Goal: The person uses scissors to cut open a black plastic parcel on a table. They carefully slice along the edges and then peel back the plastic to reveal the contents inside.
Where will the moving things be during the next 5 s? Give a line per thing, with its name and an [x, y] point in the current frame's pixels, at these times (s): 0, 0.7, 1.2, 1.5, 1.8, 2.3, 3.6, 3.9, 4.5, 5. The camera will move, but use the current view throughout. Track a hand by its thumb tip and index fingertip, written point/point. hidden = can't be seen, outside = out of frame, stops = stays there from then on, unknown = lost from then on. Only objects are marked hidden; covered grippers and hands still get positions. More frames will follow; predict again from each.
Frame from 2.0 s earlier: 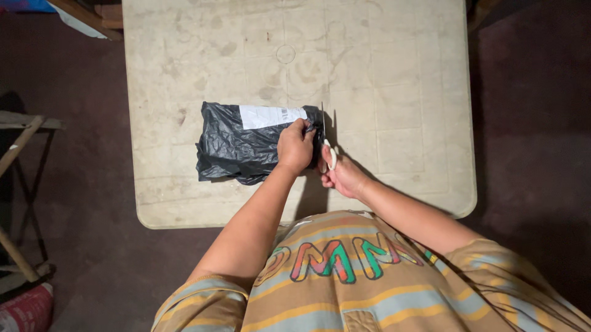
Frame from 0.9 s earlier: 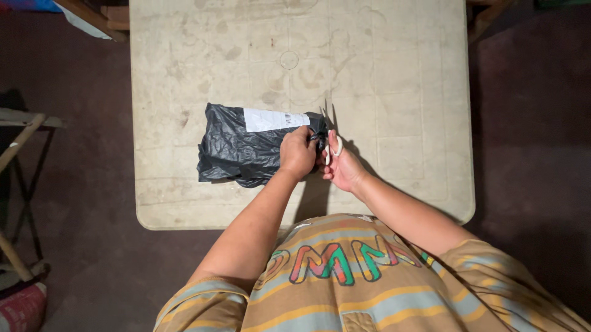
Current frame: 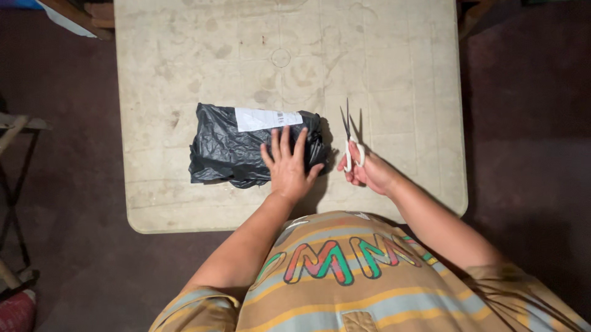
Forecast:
black plastic parcel with white label: [255, 145] [255, 147] [253, 146] [248, 149] [248, 149] [249, 151] [266, 132] [271, 133] stops
white-handled scissors: [350, 138] [325, 136] [327, 139] [322, 144] [319, 130] [323, 137] [382, 165] [365, 179] [334, 183] [381, 165]
left hand: [319, 167]/[303, 131] [318, 170]/[298, 134] [310, 119]/[302, 115] [307, 123]/[298, 120] [308, 127]/[301, 123] [309, 130]/[301, 123] [321, 184]/[311, 158] [325, 161]/[317, 157] [331, 169]/[328, 158] [311, 174]/[316, 146]
right hand: [353, 141]/[343, 162] [332, 134]/[327, 159] [335, 137]/[328, 164] [329, 142]/[325, 169] [326, 128]/[320, 154] [321, 142]/[322, 161] [395, 188]/[413, 169] [378, 203]/[394, 180] [341, 194]/[352, 184] [384, 182]/[387, 180]

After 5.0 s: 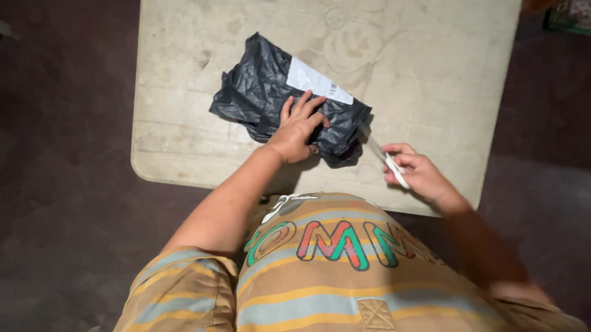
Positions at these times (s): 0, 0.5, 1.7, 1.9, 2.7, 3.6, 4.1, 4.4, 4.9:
black plastic parcel with white label: [284, 100] [287, 92] [277, 85] [276, 85] stops
white-handled scissors: [386, 159] [367, 120] [381, 138] [358, 142] [354, 151] [363, 148] [353, 144] [348, 149] [351, 153]
left hand: [314, 154]/[327, 127] [343, 157]/[341, 112] [335, 137]/[342, 122] [337, 134]/[342, 125] [339, 136]/[341, 129] [334, 141]/[339, 130] [336, 142]/[334, 132] stops
right hand: [385, 176]/[389, 175] [367, 129]/[362, 137] [393, 163]/[408, 144] [371, 163]/[386, 144] [371, 171]/[383, 153] [377, 170]/[387, 142] [366, 165]/[378, 145] [364, 169]/[373, 145] [368, 172]/[378, 157]

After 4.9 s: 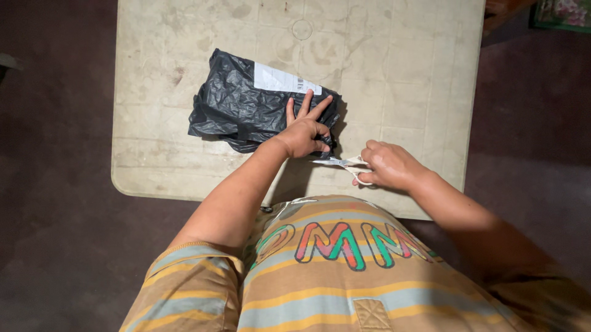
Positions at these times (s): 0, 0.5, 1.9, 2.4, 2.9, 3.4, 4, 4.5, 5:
white-handled scissors: [343, 163] [351, 167] [333, 161] [340, 163] [338, 164] [331, 162] [342, 163] [328, 163] [331, 161]
left hand: [325, 153]/[323, 144] [315, 155]/[323, 140] [324, 149]/[322, 138] [325, 146]/[324, 135] [315, 148]/[315, 137] [316, 146]/[317, 137] [328, 141]/[327, 131] [317, 147]/[319, 134] [314, 151]/[320, 138]
right hand: [361, 181]/[370, 166] [367, 181]/[374, 169] [349, 179]/[357, 159] [352, 177]/[361, 170] [353, 180]/[362, 164] [342, 182]/[357, 171] [353, 182]/[366, 165] [337, 181]/[348, 165] [339, 180]/[354, 164]

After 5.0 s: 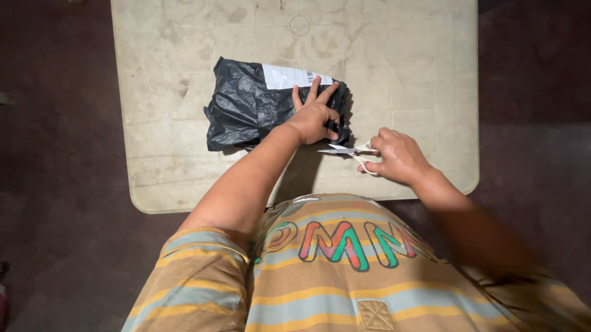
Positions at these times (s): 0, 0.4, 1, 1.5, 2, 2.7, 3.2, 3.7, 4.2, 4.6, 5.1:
white-handled scissors: [352, 151] [338, 150] [342, 151] [345, 149] [359, 140] [343, 140] [342, 139] [339, 142] [337, 138] [329, 141] [333, 144]
left hand: [333, 142]/[338, 129] [334, 142]/[336, 130] [334, 143]/[336, 130] [335, 142]/[338, 130] [351, 130]/[355, 103] [328, 124]/[326, 123] [324, 132]/[322, 129] [324, 129]/[322, 122] [315, 131]/[319, 115] [315, 130]/[318, 115] [314, 145]/[309, 123]
right hand: [362, 169]/[375, 151] [349, 170]/[359, 150] [354, 173]/[364, 158] [357, 162]/[363, 152] [374, 157]/[384, 140] [356, 157]/[365, 142] [355, 158]/[363, 140] [353, 157]/[359, 144] [351, 154]/[359, 136] [342, 155]/[352, 142] [350, 160]/[356, 143]

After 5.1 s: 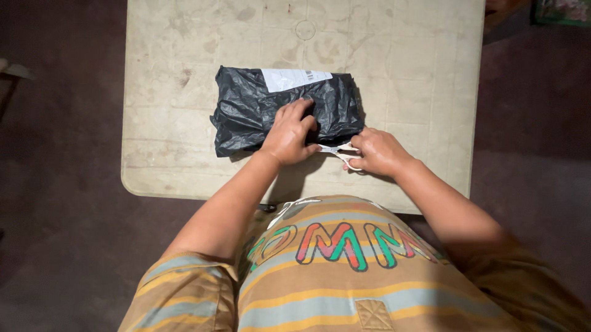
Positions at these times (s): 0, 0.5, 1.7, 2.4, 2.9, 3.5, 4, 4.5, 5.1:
black plastic parcel with white label: [286, 108] [287, 109] [289, 111] [288, 111] [288, 109] [294, 108] [295, 109] [296, 112] [298, 114]
white-handled scissors: [333, 150] [343, 145] [323, 155] [328, 151] [317, 151] [333, 139] [331, 146] [321, 150] [321, 152]
left hand: [315, 149]/[311, 127] [312, 136]/[311, 132] [317, 146]/[318, 130] [312, 139]/[311, 132] [314, 140]/[311, 133] [332, 129]/[327, 122] [308, 135]/[301, 126] [314, 134]/[311, 131] [311, 136]/[310, 132]
right hand: [348, 167]/[356, 151] [356, 163]/[368, 148] [335, 170]/[345, 159] [341, 169]/[352, 148] [327, 169]/[339, 153] [341, 151]/[348, 135] [343, 162]/[352, 139] [330, 164]/[339, 147] [331, 168]/[342, 154]

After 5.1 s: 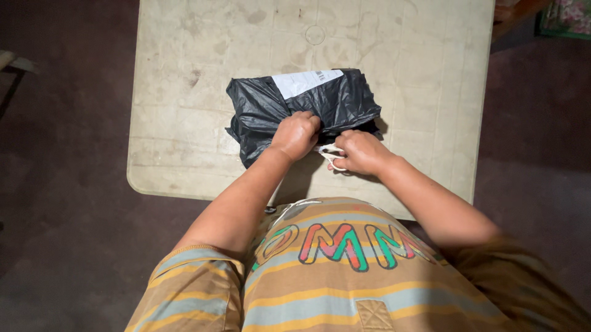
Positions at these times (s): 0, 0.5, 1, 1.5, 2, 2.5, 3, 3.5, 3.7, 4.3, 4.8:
white-handled scissors: [324, 151] [327, 148] [313, 147] [314, 152] [318, 156] [321, 146] [313, 145] [323, 146] [326, 143] [313, 147] [313, 155]
left hand: [314, 134]/[313, 130] [304, 132]/[296, 124] [299, 133]/[298, 125] [301, 133]/[302, 126] [310, 137]/[311, 120] [307, 128]/[310, 118] [307, 127]/[311, 122] [302, 138]/[302, 131] stops
right hand: [333, 167]/[345, 154] [342, 164]/[351, 146] [326, 164]/[335, 145] [322, 165]/[333, 152] [327, 174]/[339, 155] [333, 164]/[343, 142] [317, 153]/[323, 142] [334, 160]/[344, 143] [338, 159]/[349, 140] [321, 164]/[332, 145] [319, 166]/[326, 153]

